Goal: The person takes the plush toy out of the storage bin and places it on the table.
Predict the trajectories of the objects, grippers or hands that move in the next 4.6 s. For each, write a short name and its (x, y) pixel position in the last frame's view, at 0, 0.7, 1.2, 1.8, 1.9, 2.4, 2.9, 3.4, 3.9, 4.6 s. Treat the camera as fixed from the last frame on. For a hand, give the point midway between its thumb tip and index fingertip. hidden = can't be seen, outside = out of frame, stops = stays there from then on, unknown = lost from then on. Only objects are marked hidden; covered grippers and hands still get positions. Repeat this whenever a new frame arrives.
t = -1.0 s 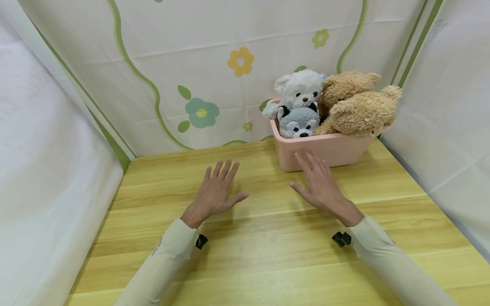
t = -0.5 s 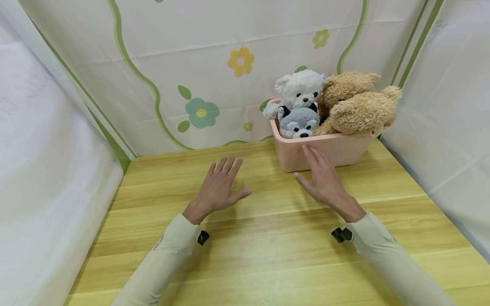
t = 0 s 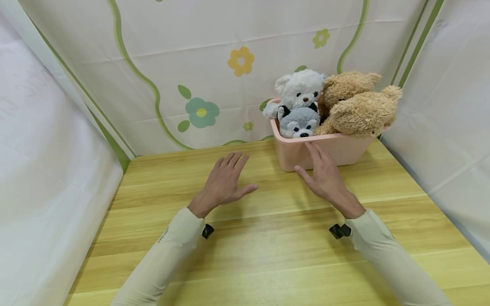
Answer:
left hand: (253, 171) (264, 159) (274, 148) (286, 135) (287, 133) (292, 126) (297, 117) stops
right hand: (302, 154) (306, 149) (312, 144) (316, 143) (316, 143) (320, 142) (315, 141) (312, 138) stops

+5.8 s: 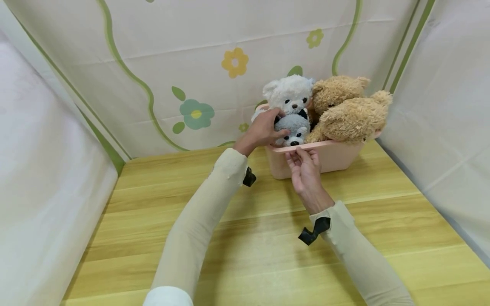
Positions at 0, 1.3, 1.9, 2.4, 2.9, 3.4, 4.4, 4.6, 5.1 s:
grey and white husky plush: (292, 130) (292, 131) (294, 131) (294, 131) (294, 130) (294, 130) (295, 120) (295, 120) (294, 116)
left hand: (289, 123) (289, 124) (289, 125) (291, 124) (292, 124) (293, 121) (297, 103) (298, 101) (295, 95)

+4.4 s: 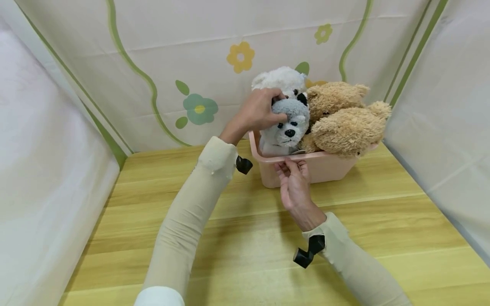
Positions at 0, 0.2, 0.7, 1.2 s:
left hand: (288, 109) (288, 107) (285, 101) (279, 93)

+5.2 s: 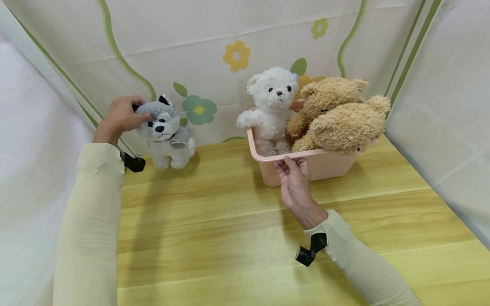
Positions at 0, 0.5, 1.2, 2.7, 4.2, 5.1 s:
grey and white husky plush: (165, 133) (160, 140) (152, 146) (154, 151) (146, 151) (146, 151)
left hand: (147, 111) (144, 119) (134, 127) (138, 130) (173, 105) (203, 96)

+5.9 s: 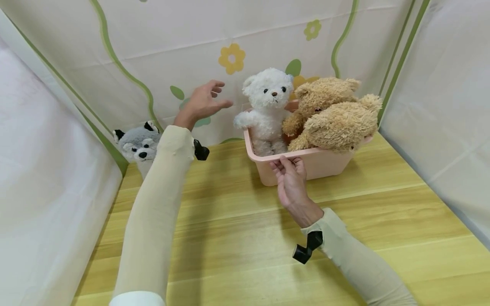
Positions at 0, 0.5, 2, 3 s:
left hand: (227, 92) (237, 89) (267, 78) (279, 84)

